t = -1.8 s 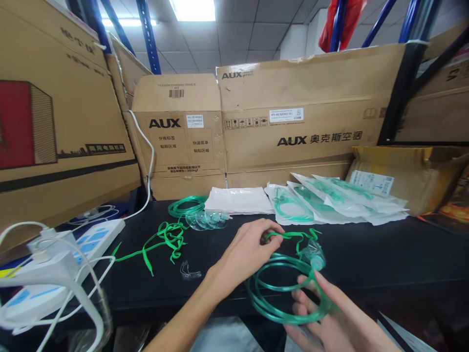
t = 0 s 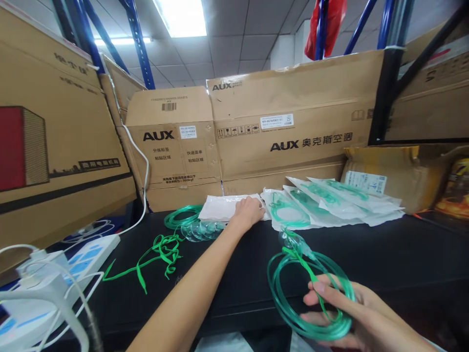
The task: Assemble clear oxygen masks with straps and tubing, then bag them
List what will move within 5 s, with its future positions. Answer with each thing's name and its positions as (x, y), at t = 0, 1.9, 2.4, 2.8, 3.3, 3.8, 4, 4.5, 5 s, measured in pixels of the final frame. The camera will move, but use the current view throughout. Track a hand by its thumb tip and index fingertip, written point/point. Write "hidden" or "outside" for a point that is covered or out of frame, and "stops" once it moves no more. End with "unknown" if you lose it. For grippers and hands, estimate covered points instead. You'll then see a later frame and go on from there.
oxygen mask with green strap and coiled tubing: (308, 282) (333, 241) (303, 299) (303, 302) (303, 306) (299, 302) (298, 302) (301, 304) (295, 298)
white and clear packaging bag: (233, 206) (253, 252) (253, 254) (254, 253) (245, 227) (243, 233) (242, 237) (244, 240) (245, 240)
left hand: (263, 211)/(259, 206) (258, 246)/(256, 263) (258, 247)/(259, 263) (264, 251)/(270, 250) (277, 255)/(287, 249) (282, 260)/(297, 257) (286, 264)/(291, 250) (281, 263)/(285, 253) (280, 260)/(286, 252)
right hand: (312, 278)/(310, 287) (353, 239)/(355, 241) (310, 300)/(317, 311) unknown

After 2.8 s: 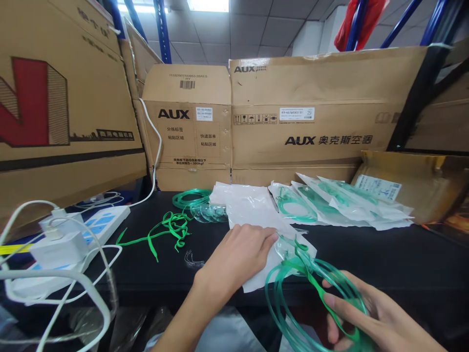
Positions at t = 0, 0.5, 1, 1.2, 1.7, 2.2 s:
oxygen mask with green strap and coiled tubing: (311, 286) (310, 289) (304, 286) (304, 286) (305, 289) (300, 282)
white and clear packaging bag: (264, 238) (258, 212) (256, 217) (253, 221) (255, 224) (256, 225)
left hand: (275, 236)/(279, 237) (290, 241)/(298, 238) (295, 246)/(308, 246) (297, 250)/(301, 240) (291, 249)/(294, 241) (290, 246)/(295, 241)

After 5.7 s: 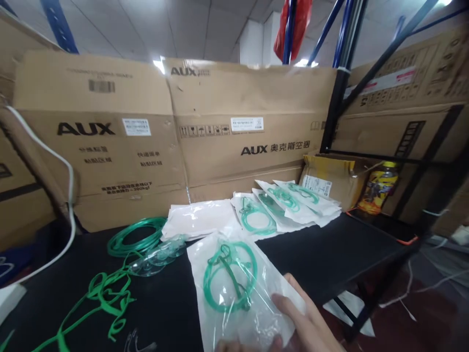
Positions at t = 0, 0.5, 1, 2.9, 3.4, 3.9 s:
oxygen mask with green strap and coiled tubing: (230, 277) (250, 216) (258, 201) (252, 208) stops
white and clear packaging bag: (240, 291) (255, 227) (259, 205) (257, 213) stops
right hand: (272, 293)/(272, 294) (283, 238)/(282, 221) (284, 224)/(280, 222) unknown

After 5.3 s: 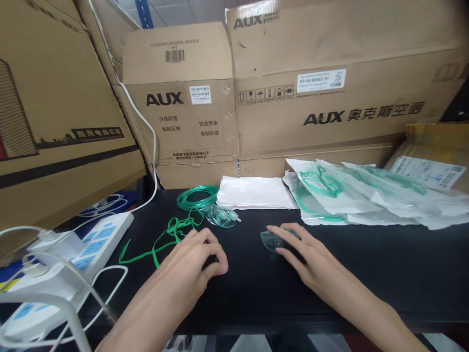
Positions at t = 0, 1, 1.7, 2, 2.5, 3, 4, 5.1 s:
clear oxygen mask: (277, 240) (281, 251) (285, 249) (286, 247) (288, 245) (294, 246) (297, 242) (301, 242)
metal nose clip: hidden (266, 247) (271, 250) (271, 246) (278, 241) (284, 241) (285, 239) (288, 237)
left hand: (222, 260)/(225, 272) (270, 252)/(270, 247) (271, 240)/(273, 238) (272, 236)/(264, 236) (277, 231)/(278, 255) (281, 235)/(282, 255) (285, 236)/(287, 252) (288, 243)/(289, 232)
right hand: (280, 249)/(269, 228) (275, 255)/(270, 251) (279, 248)/(273, 244) (280, 249)/(276, 240) (280, 248)/(273, 230) (280, 249)/(276, 234) (279, 251)/(275, 229) (298, 240)/(293, 237)

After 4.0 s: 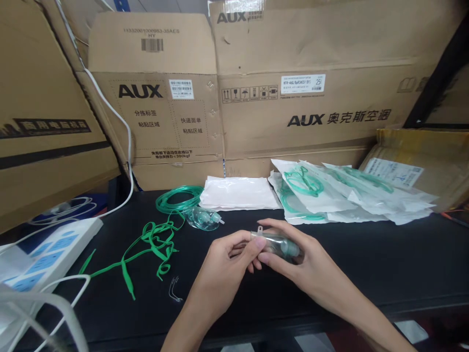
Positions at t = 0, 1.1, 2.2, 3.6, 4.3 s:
clear oxygen mask: (277, 245) (280, 245) (272, 257) (266, 253) (267, 263)
metal nose clip: (267, 242) (269, 240) (268, 248) (261, 244) (255, 261)
left hand: (266, 239)/(268, 256) (269, 247)/(270, 235) (272, 249)/(273, 255) (264, 247)/(264, 250) (153, 230)/(155, 231)
right hand: (260, 256)/(257, 231) (278, 243)/(274, 240) (282, 236)/(280, 249) (261, 263)/(266, 235) (265, 269)/(256, 247)

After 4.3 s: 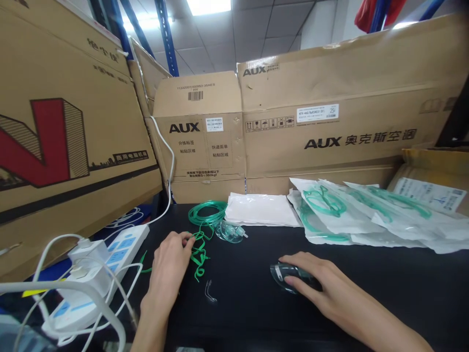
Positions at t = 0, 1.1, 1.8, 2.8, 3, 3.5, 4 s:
clear oxygen mask: (290, 276) (307, 265) (309, 261) (310, 262) (310, 263) (312, 245) (306, 245)
metal nose clip: (279, 273) (295, 261) hidden (298, 257) (297, 257) (305, 232) (304, 234)
green elastic strap: (199, 249) (271, 240) (261, 263) (265, 255) (268, 253) (275, 237) (275, 241)
left hand: (192, 236)/(192, 238) (283, 271)/(297, 276) (237, 266)/(246, 248) (307, 320)/(304, 303) (290, 289)/(296, 301) (287, 243)/(291, 249) (290, 246)/(289, 250)
right hand: (289, 281)/(279, 260) (305, 269)/(296, 248) (293, 279)/(285, 290) (316, 273)/(303, 260) (317, 271)/(304, 249) (312, 249)/(311, 235) (307, 250)/(309, 237)

